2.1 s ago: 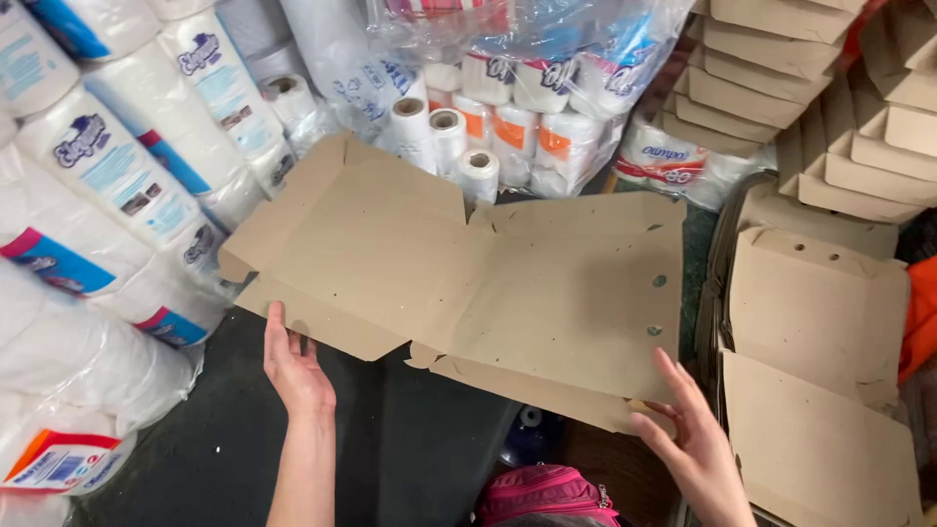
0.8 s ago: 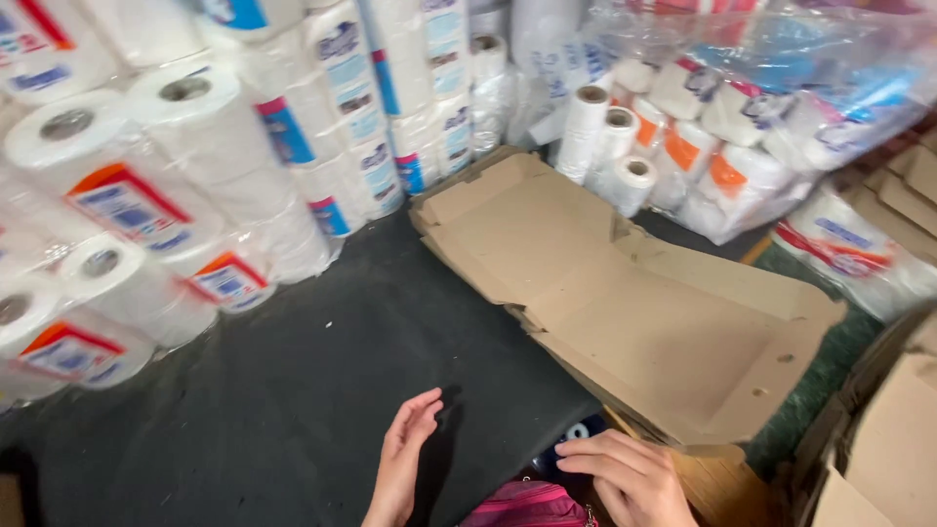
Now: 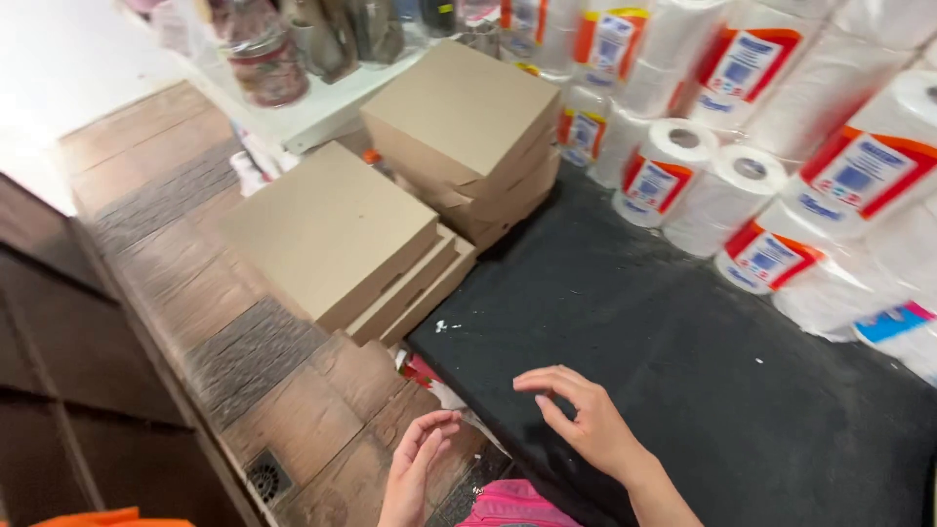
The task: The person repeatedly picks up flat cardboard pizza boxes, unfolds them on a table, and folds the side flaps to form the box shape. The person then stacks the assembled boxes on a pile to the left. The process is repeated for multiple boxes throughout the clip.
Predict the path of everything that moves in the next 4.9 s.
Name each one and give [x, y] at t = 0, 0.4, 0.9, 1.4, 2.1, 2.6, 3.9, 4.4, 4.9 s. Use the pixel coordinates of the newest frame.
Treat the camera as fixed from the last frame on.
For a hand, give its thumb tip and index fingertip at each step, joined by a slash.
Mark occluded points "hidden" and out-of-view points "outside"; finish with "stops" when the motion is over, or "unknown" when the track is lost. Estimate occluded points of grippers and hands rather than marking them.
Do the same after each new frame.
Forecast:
brown cardboard pizza box: [331, 234] [331, 234] [314, 259] [593, 304] [852, 437] [877, 395] [885, 382] [867, 380] [882, 382]
left hand: [439, 431]/[449, 416] [315, 332]/[280, 340] [302, 346]/[264, 332] [523, 389]/[478, 339] [748, 449]/[767, 435] [781, 425]/[834, 428] [826, 477]/[862, 455] [823, 480]/[863, 459] [829, 474]/[865, 452]
right hand: [539, 398]/[516, 392] [446, 239]/[449, 213] [431, 297]/[445, 248] [635, 401]/[711, 364] [830, 506]/[918, 493] [925, 471]/[924, 420] [931, 501]/[923, 481] [932, 522]/outside outside

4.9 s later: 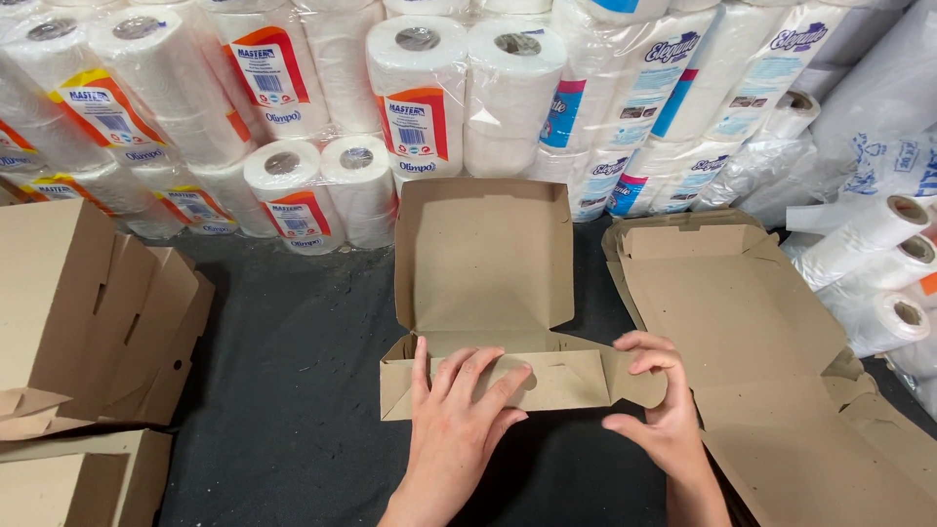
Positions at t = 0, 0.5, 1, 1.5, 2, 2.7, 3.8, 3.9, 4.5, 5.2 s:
brown cardboard pizza box: [488, 319] [488, 318] [489, 318] [492, 323] [499, 339] [555, 308] [526, 320] [524, 321] [528, 324] [405, 331]
left hand: [523, 402]/[525, 370] [412, 368]/[392, 357] [389, 356]/[397, 383] [320, 365]/[368, 394] [313, 406]/[369, 433] [533, 415]/[528, 371] [489, 393]/[489, 398] [490, 394]/[488, 400] [483, 392]/[482, 396] [396, 424]/[380, 400]
right hand: [605, 421]/[633, 374] [578, 427]/[607, 377] [582, 422]/[608, 377] [672, 342]/[630, 328] [582, 265]/[588, 266] [668, 355]/[653, 339] [518, 407]/[517, 395] [518, 401]/[515, 402] [542, 420]/[532, 416] [526, 401]/[518, 400]

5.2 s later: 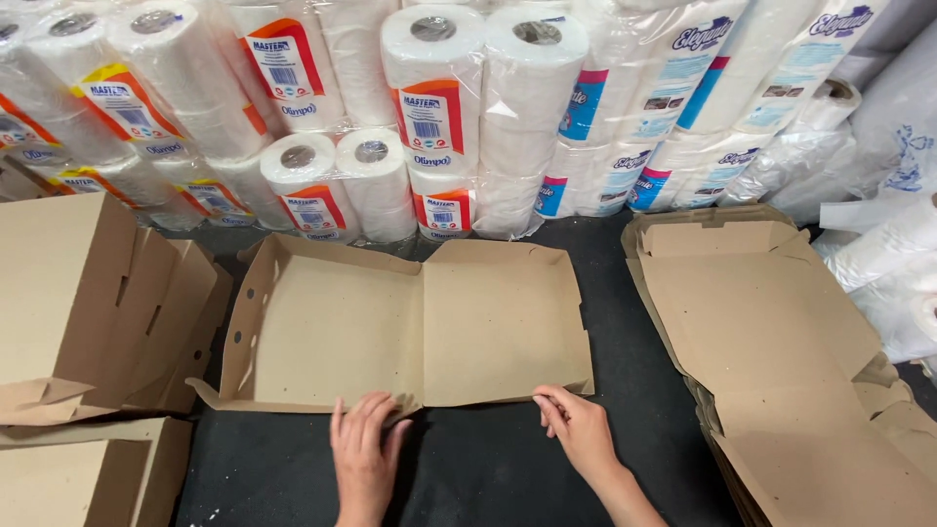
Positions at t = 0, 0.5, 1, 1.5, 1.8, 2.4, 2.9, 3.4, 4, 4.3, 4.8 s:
brown cardboard pizza box: [417, 329] [417, 333] [418, 335] [425, 334] [421, 335] [414, 334] [423, 332] [419, 333] [468, 333] [391, 301] [365, 317]
left hand: [407, 423]/[392, 399] [491, 410]/[499, 403] [495, 413]/[500, 402] [496, 415]/[500, 400] [494, 414]/[498, 401] [553, 402]/[547, 409] [557, 413]/[545, 410] [521, 281]/[515, 280] [497, 210]/[503, 206] [224, 213]/[277, 183] [135, 474]/[210, 389]
right hand: [539, 403]/[531, 402] [576, 419]/[571, 400] [575, 399]/[574, 396] [581, 406]/[570, 404] [582, 407]/[568, 407] [565, 422]/[553, 422] [616, 421]/[603, 432] [609, 419]/[601, 393] [678, 424]/[677, 393] [633, 430]/[626, 403] [525, 473]/[511, 443]

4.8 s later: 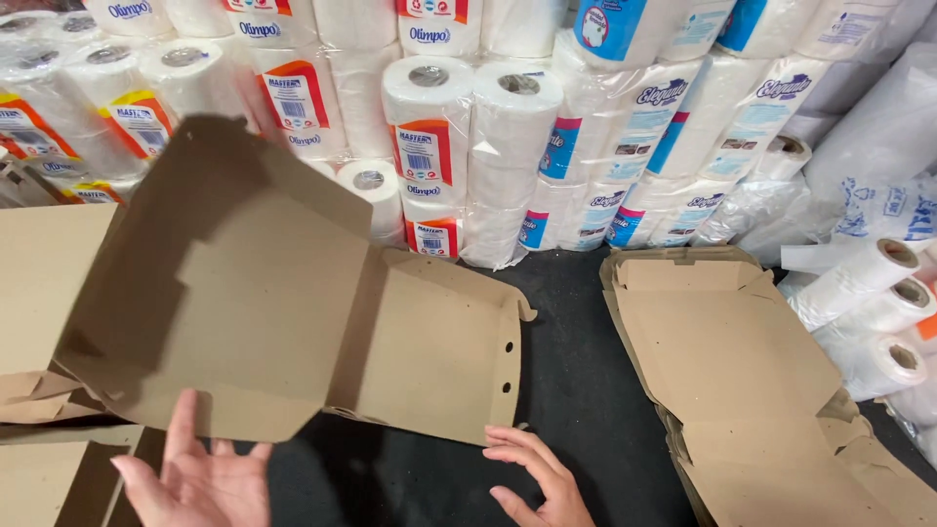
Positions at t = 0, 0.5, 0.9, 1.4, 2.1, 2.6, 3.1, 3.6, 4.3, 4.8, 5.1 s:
brown cardboard pizza box: [348, 329] [424, 356] [415, 358] [429, 348] [450, 365] [449, 364] [447, 370] [446, 367] [430, 374] [458, 451] [598, 408]
left hand: [115, 463]/[195, 390] [360, 449]/[351, 438] [426, 422]/[425, 431] [418, 424]/[439, 429] [284, 450]/[284, 446] [267, 433]/[279, 421] [226, 482]/[228, 446] [314, 459]/[304, 437] [282, 493]/[266, 475] [190, 489]/[193, 460] [359, 437]/[353, 371]
right hand: [491, 484]/[480, 456] [527, 439]/[529, 424] [521, 435]/[521, 433] [521, 430]/[522, 428] [498, 439]/[498, 432] [384, 441]/[361, 437] [404, 517]/[380, 474] [618, 436]/[607, 419] [613, 478]/[604, 464] outside outside

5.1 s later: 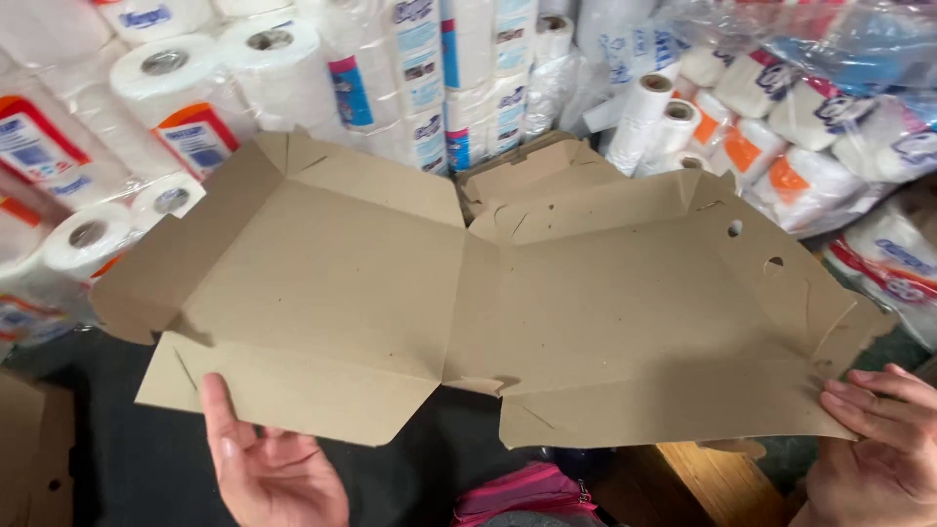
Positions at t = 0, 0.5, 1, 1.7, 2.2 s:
brown cardboard pizza box: [477, 310] [606, 300] [621, 269] stops
left hand: [229, 437]/[210, 385] [487, 245]/[459, 213] [556, 267]/[510, 241] [545, 300]/[514, 264] [409, 424]/[390, 390]
right hand: [835, 381]/[833, 408] [830, 492]/[841, 503] [712, 445]/[780, 422] [717, 448]/[776, 430] [492, 445]/[476, 448]

